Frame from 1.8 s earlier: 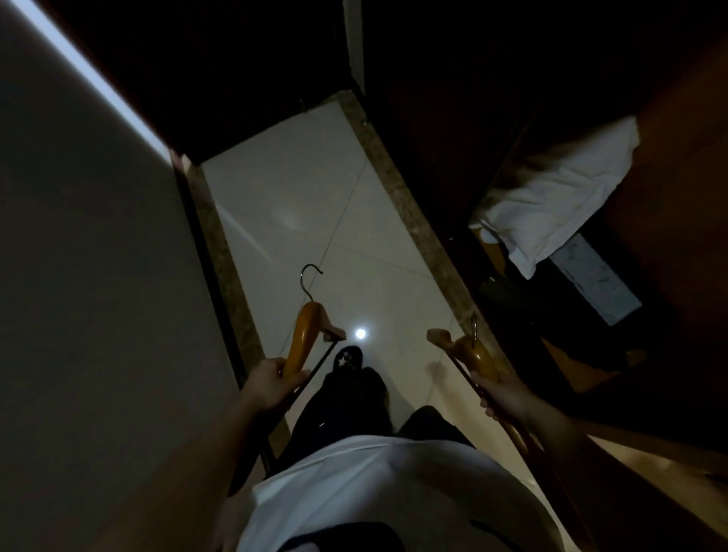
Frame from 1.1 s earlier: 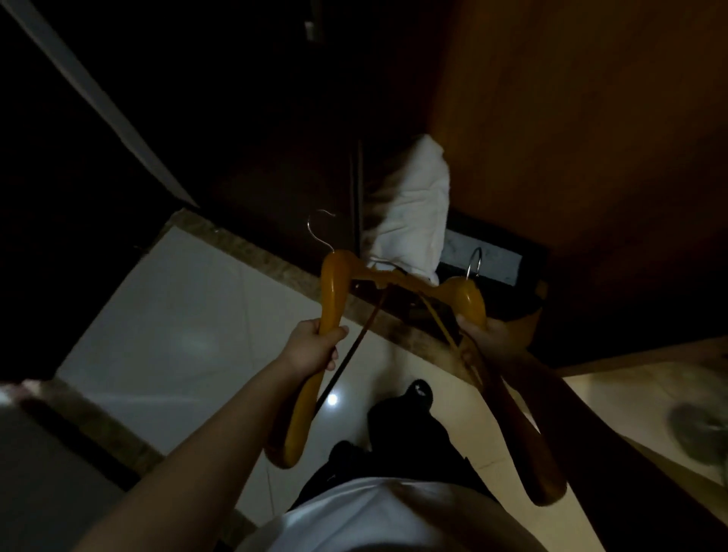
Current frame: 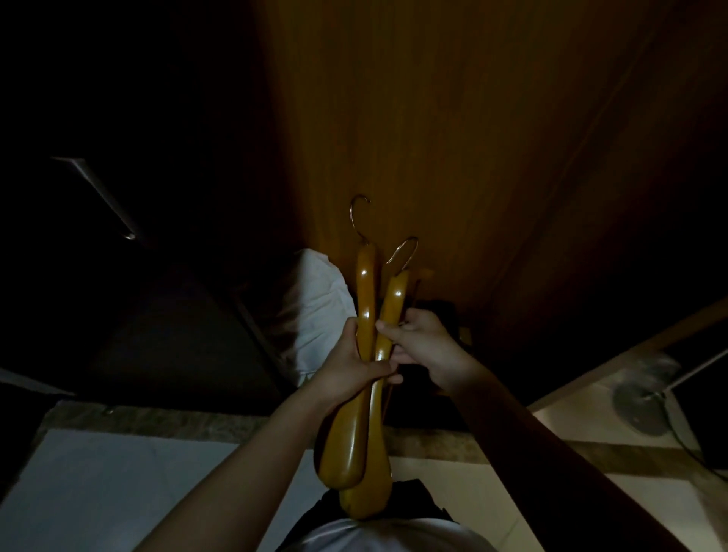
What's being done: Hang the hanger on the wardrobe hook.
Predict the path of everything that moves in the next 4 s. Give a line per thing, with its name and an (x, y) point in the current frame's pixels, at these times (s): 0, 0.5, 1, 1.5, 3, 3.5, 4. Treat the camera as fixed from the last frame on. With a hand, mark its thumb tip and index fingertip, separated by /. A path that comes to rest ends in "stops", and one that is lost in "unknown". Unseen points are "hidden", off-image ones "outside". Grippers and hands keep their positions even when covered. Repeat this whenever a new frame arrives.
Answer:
thick orange-brown wooden hanger: (365, 277) (343, 279) (372, 283) (443, 231) outside outside outside
thick orange-brown wooden hanger: (395, 298) (364, 305) (478, 323) (640, 255) outside outside outside
left hand: (396, 364)/(384, 326) (361, 377)/(361, 323) (405, 358)/(397, 323) (515, 302)/(493, 287) outside outside outside
right hand: (377, 320)/(377, 321) (389, 306)/(395, 256) (468, 321)/(472, 285) (571, 262)/(582, 223) outside outside outside

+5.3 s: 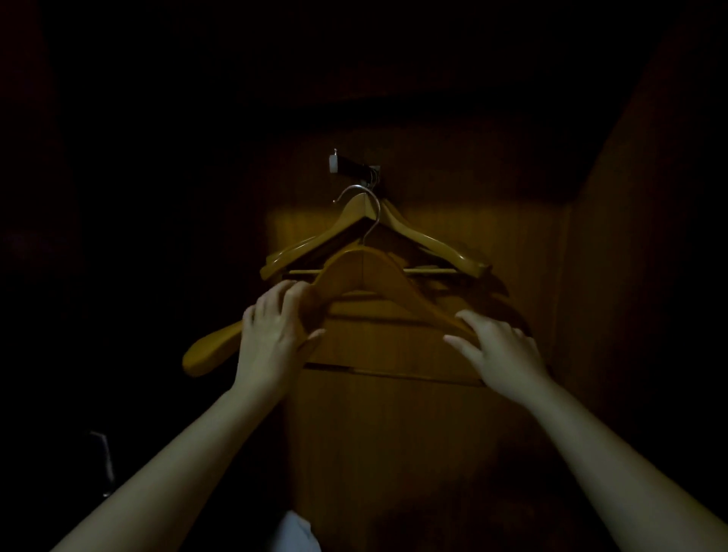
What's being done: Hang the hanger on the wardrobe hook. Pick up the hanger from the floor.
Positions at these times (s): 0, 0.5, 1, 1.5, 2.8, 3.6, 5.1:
thick orange-brown wooden hanger: (362, 270) (395, 235) (375, 196) (357, 205) (352, 212) hidden hidden
left hand: (320, 332)/(303, 281) (344, 275)/(345, 242) (346, 227)/(345, 204) (327, 228)/(328, 214) (346, 265)/(343, 236) outside unknown
right hand: (444, 332)/(448, 309) (448, 296)/(449, 227) (410, 217)/(396, 170) (391, 232)/(375, 189) (379, 251)/(380, 234) outside unknown

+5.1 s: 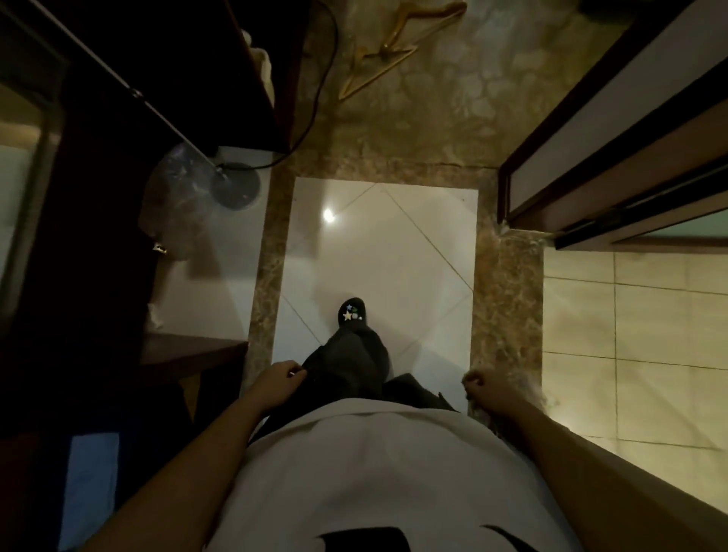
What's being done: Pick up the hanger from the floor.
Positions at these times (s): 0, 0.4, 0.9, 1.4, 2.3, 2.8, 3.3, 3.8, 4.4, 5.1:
glossy orange wooden hanger: (409, 16) (409, 16) (409, 16) (409, 16) (409, 16) (409, 16) (409, 16) (406, 14) (408, 23) (397, 36)
left hand: (303, 369)/(304, 373) (293, 271)/(296, 279) (383, 123)/(382, 135) (415, 4)/(417, 10) outside outside (398, 18)/(394, 24) (398, 36)/(388, 36) (395, 39)/(389, 42) (392, 43)/(394, 45)
right hand: (469, 384)/(466, 389) (396, 209)/(389, 212) (530, 133)/(521, 145) (534, 25)/(537, 22) outside outside (422, 14)/(422, 18) (420, 19)/(419, 11) (422, 22)/(422, 19) (404, 30)/(401, 35)

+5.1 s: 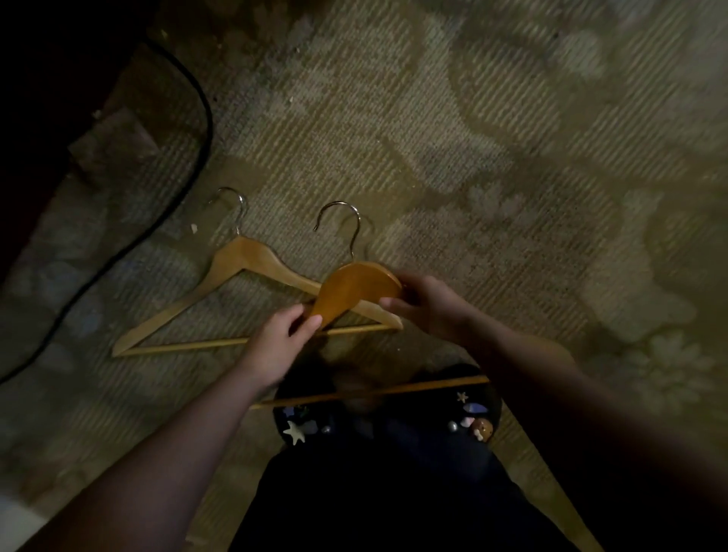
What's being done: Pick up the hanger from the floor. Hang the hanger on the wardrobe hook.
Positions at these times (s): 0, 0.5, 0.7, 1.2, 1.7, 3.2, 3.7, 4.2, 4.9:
glossy orange wooden hanger: (359, 283) (353, 281) (357, 287) (341, 310) (332, 451) hidden hidden hidden hidden
thin pale wooden hanger: (242, 255) (245, 254) (247, 255) (242, 284) (69, 457) hidden hidden hidden hidden
left hand: (320, 315)/(323, 320) (239, 276)/(214, 263) (237, 276)/(207, 262) (240, 314)/(208, 303) (65, 545)/outside unknown
right hand: (377, 300)/(379, 282) (373, 299)/(374, 297) (379, 307)/(378, 305) (363, 330)/(363, 320) outside/(416, 489) unknown

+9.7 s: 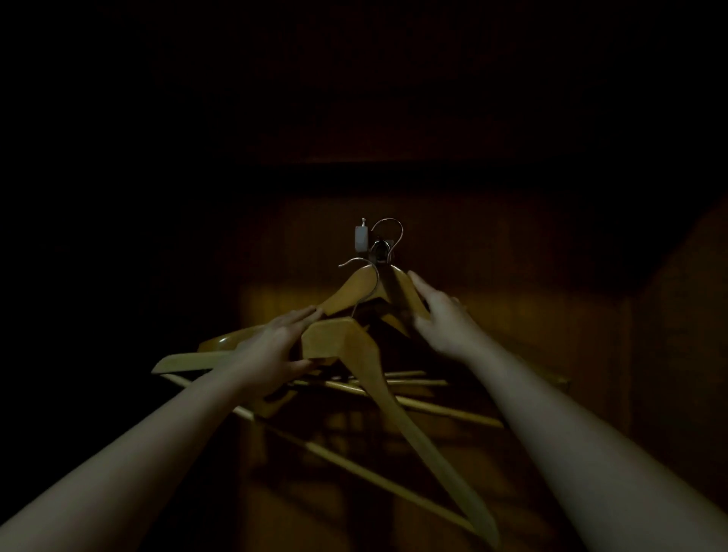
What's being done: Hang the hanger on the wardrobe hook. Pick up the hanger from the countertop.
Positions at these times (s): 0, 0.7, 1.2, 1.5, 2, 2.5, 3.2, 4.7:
glossy orange wooden hanger: (381, 285) (382, 294) (374, 305) (364, 299) (364, 299) (364, 299) (364, 299) hidden
thin pale wooden hanger: (344, 339) (354, 342) (352, 360) (353, 356) (419, 333) (372, 291) (371, 306) hidden
left hand: (318, 359)/(323, 300) (316, 362)/(323, 308) (322, 386)/(321, 319) (329, 386)/(322, 336) (386, 358)/(388, 312) (340, 314)/(343, 283) (349, 335)/(324, 290) unknown
right hand: (407, 311)/(407, 264) (408, 323)/(401, 276) (403, 335)/(412, 284) (398, 364)/(410, 309) (441, 375)/(451, 305) (402, 314)/(395, 261) (390, 336)/(395, 286) unknown

